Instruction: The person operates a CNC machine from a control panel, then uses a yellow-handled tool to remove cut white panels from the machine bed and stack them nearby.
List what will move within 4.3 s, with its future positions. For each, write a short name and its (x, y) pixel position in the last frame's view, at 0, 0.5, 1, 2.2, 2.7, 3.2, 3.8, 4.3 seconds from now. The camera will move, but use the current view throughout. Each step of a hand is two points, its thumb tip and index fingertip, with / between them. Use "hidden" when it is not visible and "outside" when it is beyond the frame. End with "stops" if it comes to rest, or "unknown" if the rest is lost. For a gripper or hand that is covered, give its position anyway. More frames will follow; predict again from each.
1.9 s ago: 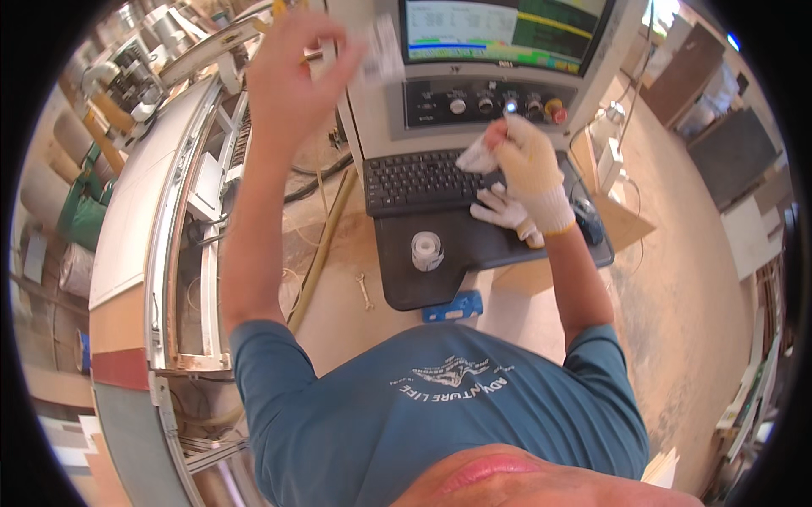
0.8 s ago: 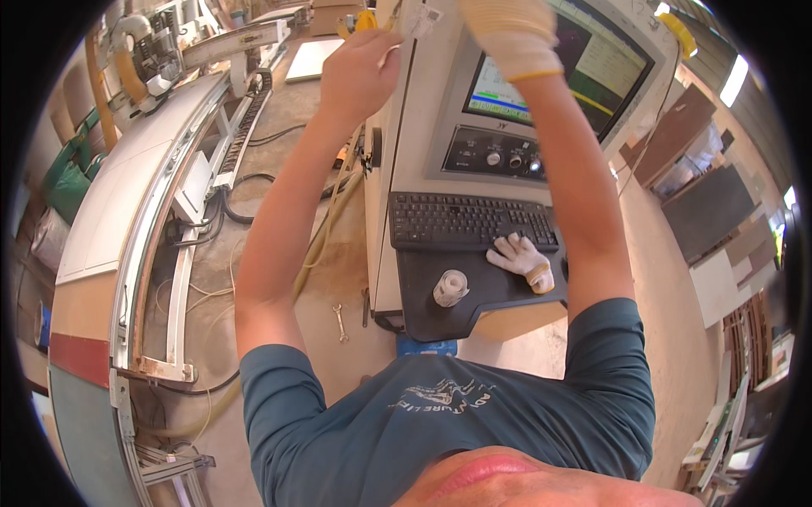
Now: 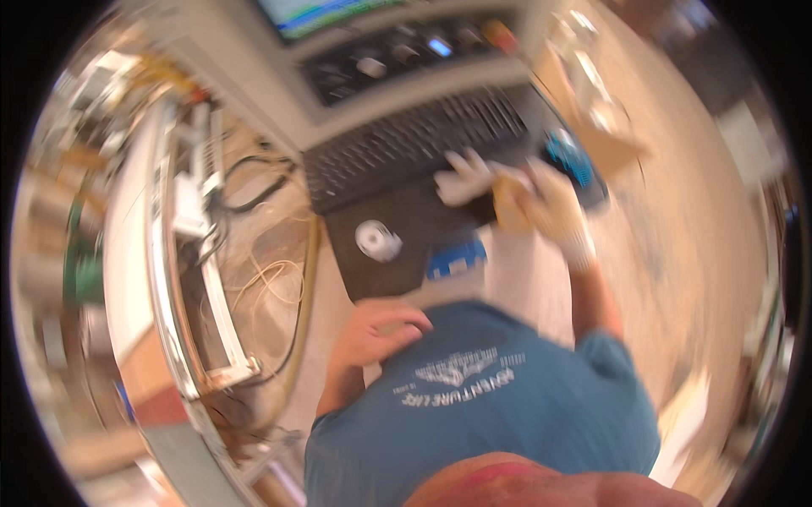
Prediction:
white knit work glove with yellow cuff: (480, 185) (445, 315) (427, 347) hidden hidden hidden hidden hidden
left hand: (419, 336)/(424, 324) (455, 330)/(458, 329) (425, 353)/(423, 356) (351, 329)/(366, 320) (383, 296)/(354, 281) (419, 284)/(398, 266) (426, 288)/(419, 269) (433, 301)/(432, 273)
right hand: (515, 199)/(516, 178) (458, 320)/(446, 297) (426, 351)/(423, 351) (392, 406)/(391, 404) (429, 336)/(421, 335) (408, 338)/(406, 333) (328, 337)/(330, 335) (315, 325)/(317, 324)

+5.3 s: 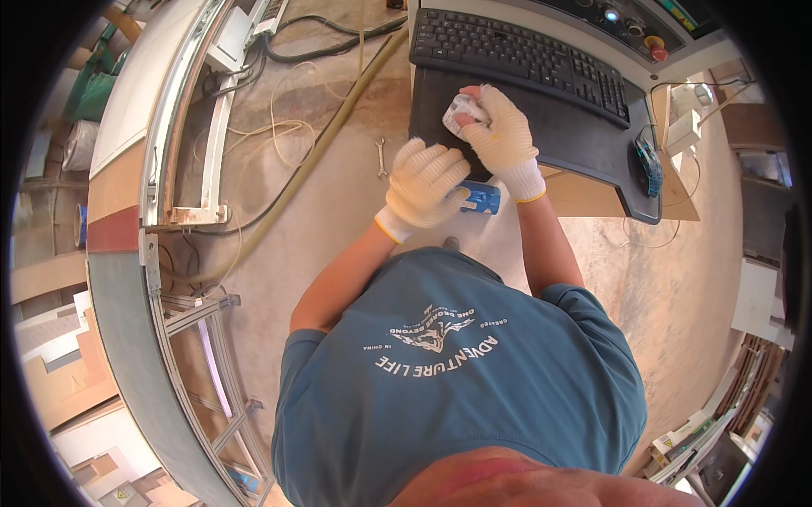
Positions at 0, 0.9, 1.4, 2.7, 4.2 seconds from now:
roll of white printed labels: (464, 117) (389, 201) (346, 195) (370, 213) (347, 216)
left hand: (458, 188)/(465, 166) (391, 243)/(352, 172) (377, 208)/(323, 180) (315, 205)/(365, 187) (283, 221)/(297, 197)
right hand: (454, 122)/(459, 92) (411, 187)/(396, 142) (382, 229)/(367, 214) (393, 233)/(389, 200) (397, 251)/(386, 193)

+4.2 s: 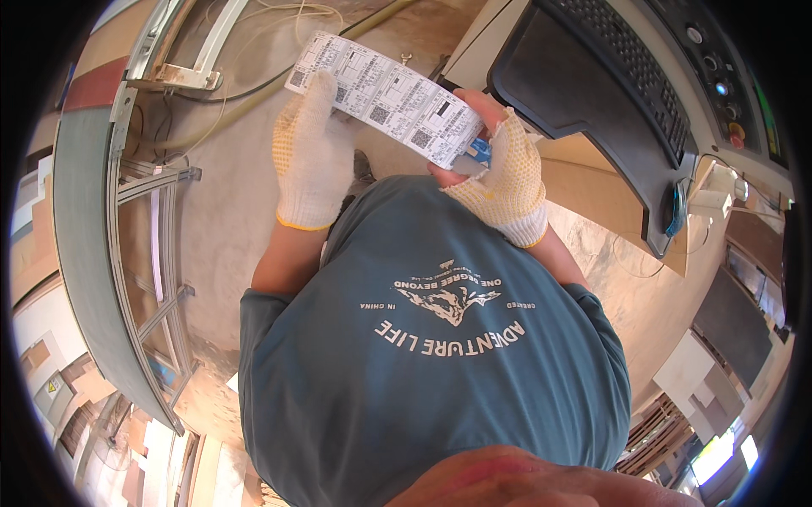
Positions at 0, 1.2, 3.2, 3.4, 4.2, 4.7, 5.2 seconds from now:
roll of white printed labels: (396, 101) (364, 101) (366, 95) (366, 96) (362, 99) (343, 102) (341, 107)
left hand: (316, 77)/(341, 59) (246, 82)/(262, 55) (230, 75)/(245, 56) (230, 77)/(246, 57) (228, 81)/(244, 62) (182, 90)/(198, 68) (177, 93)/(187, 74)
right hand: (436, 163)/(457, 96) (450, 179)/(475, 122) (450, 171)/(479, 119) (451, 172)/(479, 120) (448, 176)/(475, 122) (447, 179)/(474, 126) (443, 186)/(474, 126)

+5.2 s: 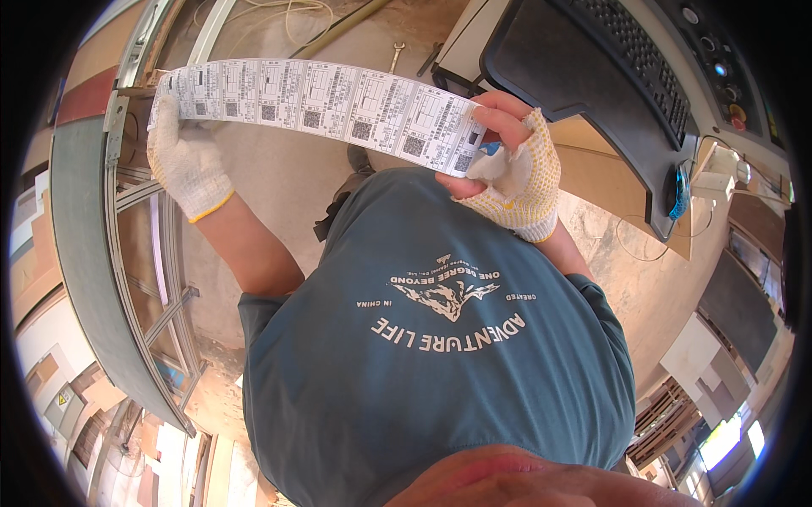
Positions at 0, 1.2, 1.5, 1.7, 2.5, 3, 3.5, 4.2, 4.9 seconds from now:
roll of white printed labels: (330, 100) (328, 115) (324, 120) (324, 121) (381, 88) (426, 70) (540, 106) (568, 82) (563, 73)
left hand: (165, 99)/(174, 79) (149, 123)/(160, 102) (146, 131)/(156, 112) (146, 131)/(156, 112) (177, 139)/(188, 112) (308, 102)/(320, 71) (485, 71)/(514, 58) (524, 51)/(531, 37) (529, 46)/(535, 30)
right hand: (439, 174)/(467, 112) (437, 185)/(466, 109) (433, 190)/(462, 115) (434, 190)/(461, 114) (499, 141)/(528, 64) (512, 117)/(536, 46) (567, 166)/(598, 111) (588, 143)/(622, 101) (584, 126)/(615, 82)

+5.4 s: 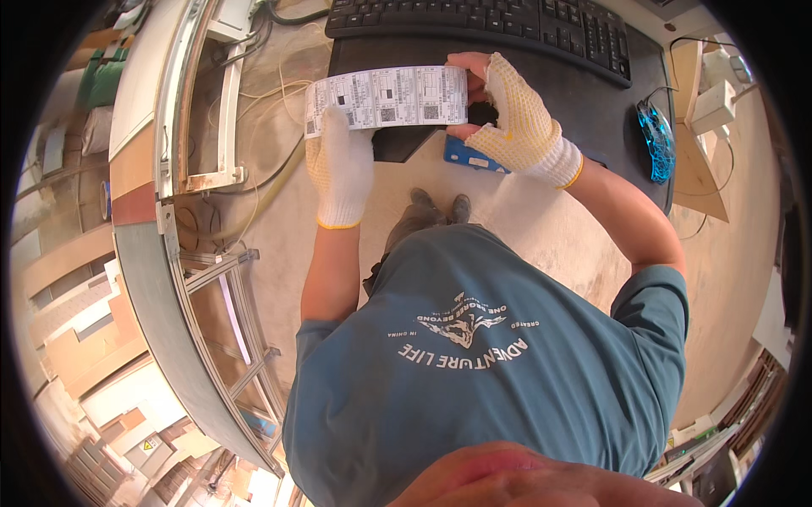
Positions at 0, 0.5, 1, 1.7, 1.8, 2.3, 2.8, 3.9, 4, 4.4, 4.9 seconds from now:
roll of white printed labels: (390, 98) (393, 101) (399, 96) (403, 77) (401, 77) (408, 66) (396, 71) (403, 66) (396, 67) (383, 69) (392, 77)
left hand: (327, 107)/(337, 77) (336, 109)/(339, 84) (364, 99)/(361, 76) (442, 95)/(443, 73) (442, 94)/(440, 71) (445, 88)/(440, 74) (427, 75)/(424, 60) (410, 78)/(409, 63) (394, 71)/(403, 65) (416, 72)/(413, 54) (389, 70)/(402, 55)
right hand: (458, 131)/(450, 63) (460, 135)/(452, 65) (468, 135)/(461, 66) (465, 122)/(468, 50) (465, 105)/(467, 45) (461, 93)/(449, 61) (453, 76)/(448, 55) (446, 108)/(432, 90) (439, 108)/(427, 77) (438, 95)/(428, 78) (443, 95)/(433, 72)

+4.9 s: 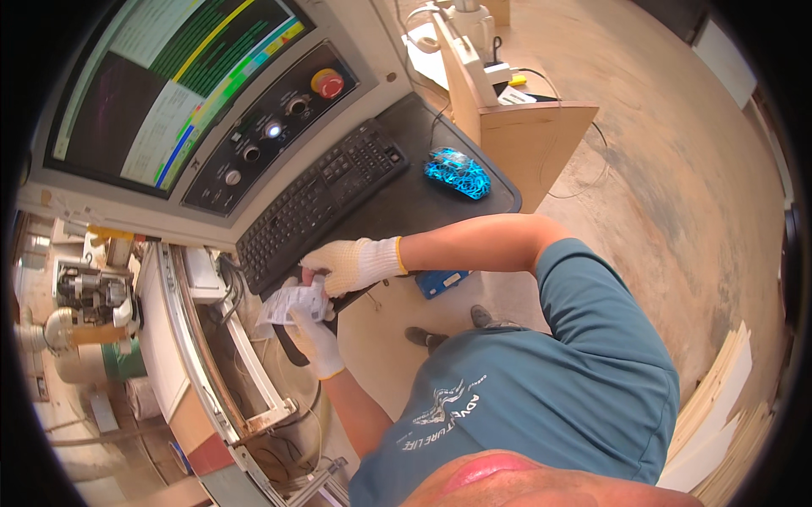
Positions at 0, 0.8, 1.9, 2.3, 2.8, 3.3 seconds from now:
roll of white printed labels: (294, 303) (304, 280) (315, 277) (318, 284) (313, 267) (322, 270)
left hand: (289, 301)/(295, 282) (315, 289)/(304, 273) (325, 292)/(303, 274) (329, 290)/(319, 275) (313, 290)/(288, 277) (298, 296)/(285, 289)
right hand: (322, 294)/(312, 283) (329, 281)/(312, 264) (332, 282)/(317, 265) (339, 281)/(319, 263) (334, 259)/(314, 251) (347, 268)/(309, 243)

